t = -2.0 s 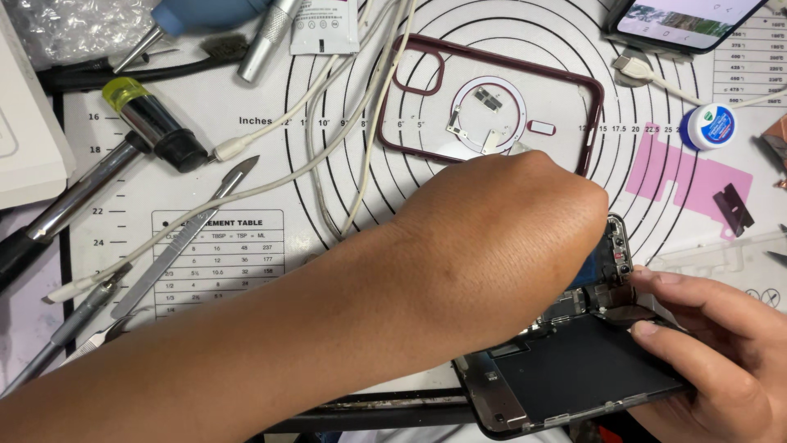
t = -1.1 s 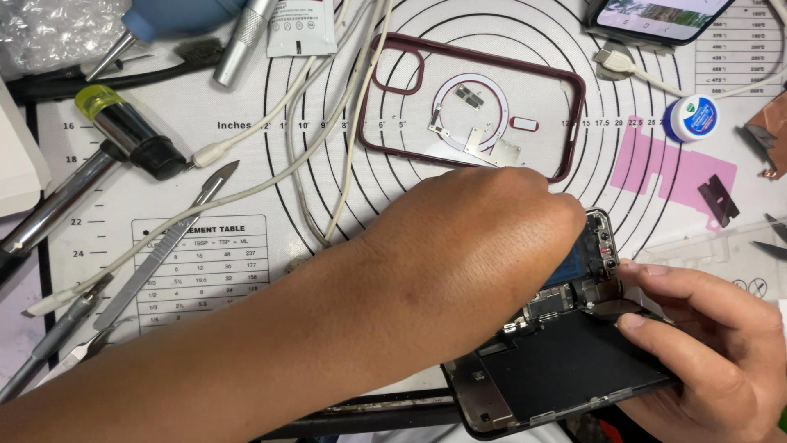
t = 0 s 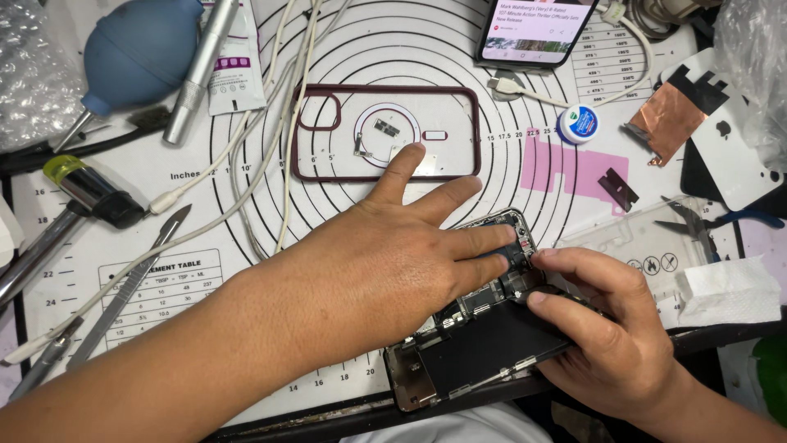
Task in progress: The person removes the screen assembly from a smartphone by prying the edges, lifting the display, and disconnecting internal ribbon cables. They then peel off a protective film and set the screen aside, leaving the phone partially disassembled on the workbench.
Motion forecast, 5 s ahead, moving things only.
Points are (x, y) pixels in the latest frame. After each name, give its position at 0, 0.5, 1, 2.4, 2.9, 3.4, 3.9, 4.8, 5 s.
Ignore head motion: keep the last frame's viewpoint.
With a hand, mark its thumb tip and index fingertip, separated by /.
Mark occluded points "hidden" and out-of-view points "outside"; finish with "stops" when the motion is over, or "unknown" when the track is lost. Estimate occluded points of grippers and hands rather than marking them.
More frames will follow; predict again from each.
opened smartphone body: (480, 285) (480, 289) (486, 279) (462, 278) (467, 261) (472, 248) (463, 265) (457, 278) (458, 278)
black phone screen assembly: (480, 349) (483, 347) (481, 349) (485, 348) (496, 317) (505, 297) (500, 316) (485, 347) (485, 346)
metal tweezers: (43, 425) (43, 425) (43, 425) (43, 425) (43, 425) (87, 366) (126, 316) hidden hidden
left hand: (430, 289)/(489, 272) (428, 294)/(491, 264) (425, 297)/(459, 272) (402, 316)/(396, 285) (148, 293)/(145, 264) (107, 306)/(100, 305) (20, 425)/(4, 411) (330, 311)/(358, 271) (333, 306)/(361, 272)
right hand: (519, 319)/(539, 291) (525, 325)/(539, 292) (526, 323)/(537, 293) (520, 318)/(539, 286) (511, 306)/(545, 277) (514, 293)/(544, 255) (520, 307)/(548, 266) (511, 323)/(542, 285) (511, 322)/(542, 283)

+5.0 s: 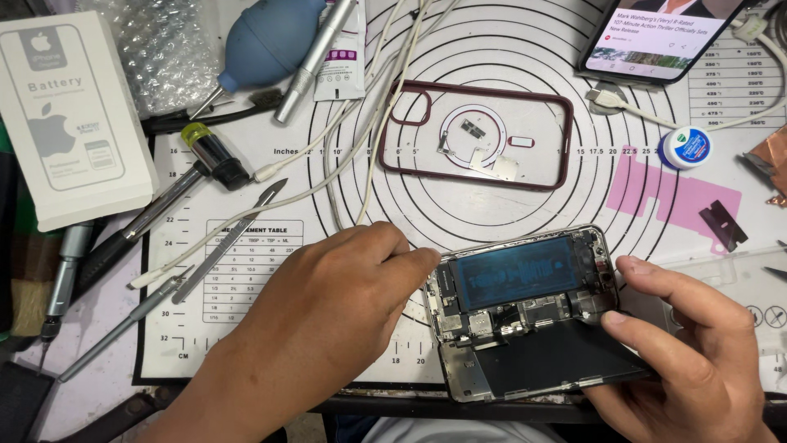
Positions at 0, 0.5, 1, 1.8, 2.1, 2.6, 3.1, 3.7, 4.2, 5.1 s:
opened smartphone body: (523, 287) (520, 286) (522, 286) (523, 285) (521, 284) (523, 285) (534, 284) (535, 298) (517, 285) (582, 267)
black phone screen assembly: (541, 361) (541, 361) (543, 362) (544, 362) (544, 361) (544, 361) (546, 361) (542, 360) (542, 360) (560, 367)
blue protective film: (516, 272) (516, 272) (516, 272) (516, 272) (516, 271) (518, 272) (531, 270) (653, 232) (326, 157) (326, 159)
metal tweezers: hidden hidden hidden hidden hidden hidden hidden (575, 198) (232, 186) (212, 228)
left hand: (399, 289)/(430, 263) (402, 290)/(429, 267) (400, 294)/(412, 293) (422, 282)/(403, 291) (423, 279)/(405, 290) (439, 288)/(437, 286) (473, 293)/(474, 294) (561, 207)/(611, 187) (243, 198)/(236, 155) (516, 320)/(510, 317)

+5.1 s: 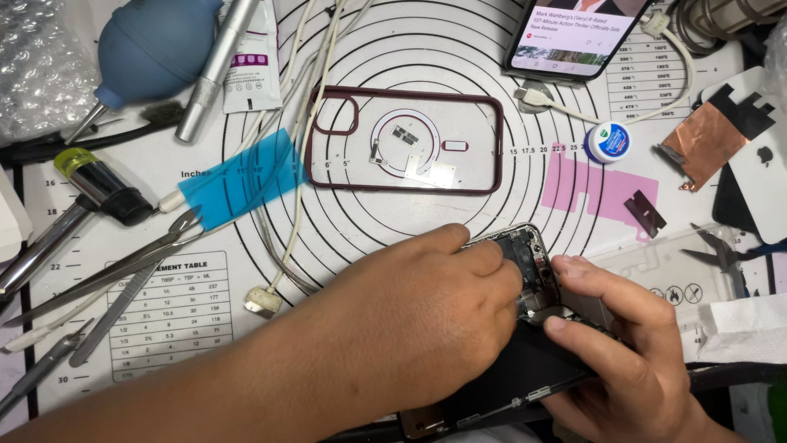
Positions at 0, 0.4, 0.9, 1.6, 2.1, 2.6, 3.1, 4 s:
opened smartphone body: (523, 273) (531, 280) (532, 279) (457, 298) (465, 293) (481, 312) (487, 323) (506, 323)
black phone screen assembly: (510, 375) (503, 379) (499, 375) (492, 372) (497, 378) (482, 346) (491, 319) (509, 324)
left hand: (463, 336)/(457, 334) (483, 336)/(477, 323) (485, 312)/(478, 311) outside/(385, 409) (229, 372)/(208, 333) (440, 434)/(439, 306) (435, 388)/(427, 265) (444, 388)/(447, 276)
right hand: (519, 356)/(558, 315) (520, 356)/(560, 319) (518, 349)/(561, 318) (533, 361)/(555, 326) (546, 372)/(562, 340) (540, 340)/(569, 288) (541, 361)/(501, 251) (539, 350)/(525, 240)

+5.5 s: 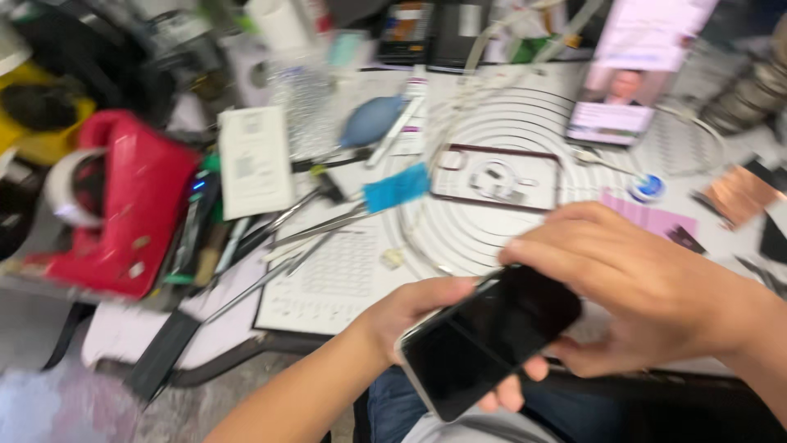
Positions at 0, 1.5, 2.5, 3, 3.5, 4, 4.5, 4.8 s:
opened smartphone body: (486, 341) (503, 325) (501, 326) (500, 331) (495, 334) (496, 328) stops
black phone screen assembly: (492, 341) (508, 326) (507, 328) (506, 332) (500, 334) (503, 331) stops
left hand: (469, 273)/(523, 339) (472, 289)/(534, 319) (477, 287)/(533, 316) (486, 290)/(534, 316) (478, 298)/(528, 315) (478, 291)/(544, 314) (484, 288)/(547, 321) (484, 286)/(544, 324)
right hand: (554, 341)/(521, 248) (560, 330)/(552, 235) (556, 333)/(548, 243) (547, 319)/(533, 247) (544, 318)/(525, 251) (560, 318)/(549, 247) (562, 318)/(552, 242) (555, 319)/(547, 240)

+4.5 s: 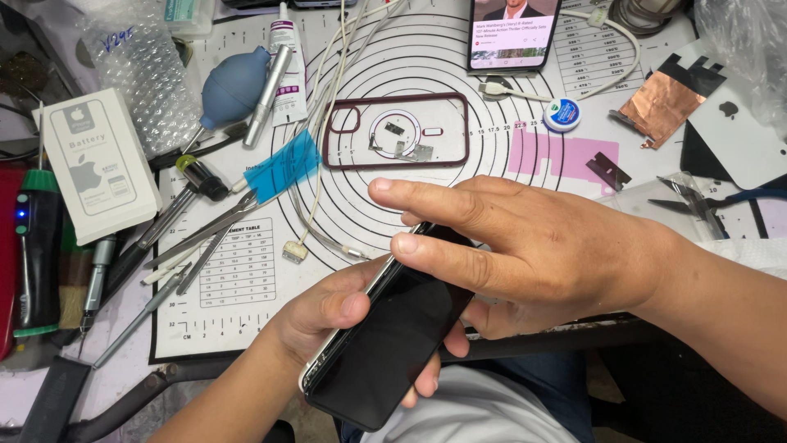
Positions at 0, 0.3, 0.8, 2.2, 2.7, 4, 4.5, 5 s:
opened smartphone body: (384, 332) (382, 329) (391, 309) (424, 280) (425, 278) (442, 275) (442, 278) (437, 268)
black phone screen assembly: (391, 335) (390, 332) (404, 313) (500, 254) (497, 257) (472, 210) (468, 213) (463, 214)
left hand: (356, 294)/(455, 300) (352, 295)/(451, 305) (365, 315)/(450, 259) (425, 302)/(438, 245) (439, 303)/(439, 245) (464, 380)/(438, 295) (381, 254)/(355, 175) (413, 207)/(408, 189)
right hand: (465, 298)/(397, 242) (457, 301)/(394, 239) (456, 301)/(396, 180) (527, 435)/(514, 95) (521, 433)/(509, 105) (521, 228)/(491, 182) (513, 233)/(493, 186) (529, 350)/(556, 290)

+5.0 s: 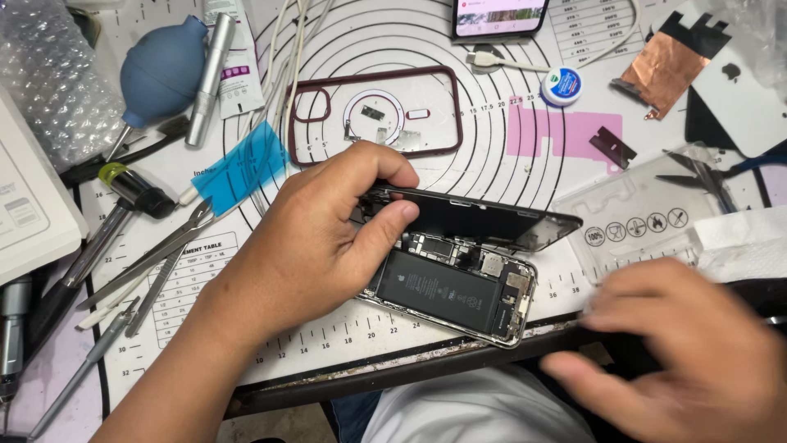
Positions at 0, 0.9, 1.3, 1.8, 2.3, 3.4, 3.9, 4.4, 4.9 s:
opened smartphone body: (449, 285) (433, 275) (429, 277) (424, 281) (424, 276) (429, 273) (436, 252) stops
black phone screen assembly: (473, 219) (428, 195) (422, 195) (415, 199) (414, 196) (418, 194) (404, 182) stops
left hand: (413, 215)/(404, 192) (379, 211)/(365, 185) (376, 208)/(363, 183) (374, 205)/(360, 180) (373, 205)/(362, 178) (377, 209)/(363, 183) (370, 218)/(348, 193) stops
right hand: (551, 359)/(581, 294) (502, 333)/(473, 253) (505, 327)/(469, 257) (501, 324)/(469, 253) (490, 320)/(473, 257) (486, 332)/(475, 255) (503, 295)/(482, 233) (510, 288)/(479, 232) (513, 284)/(483, 234)

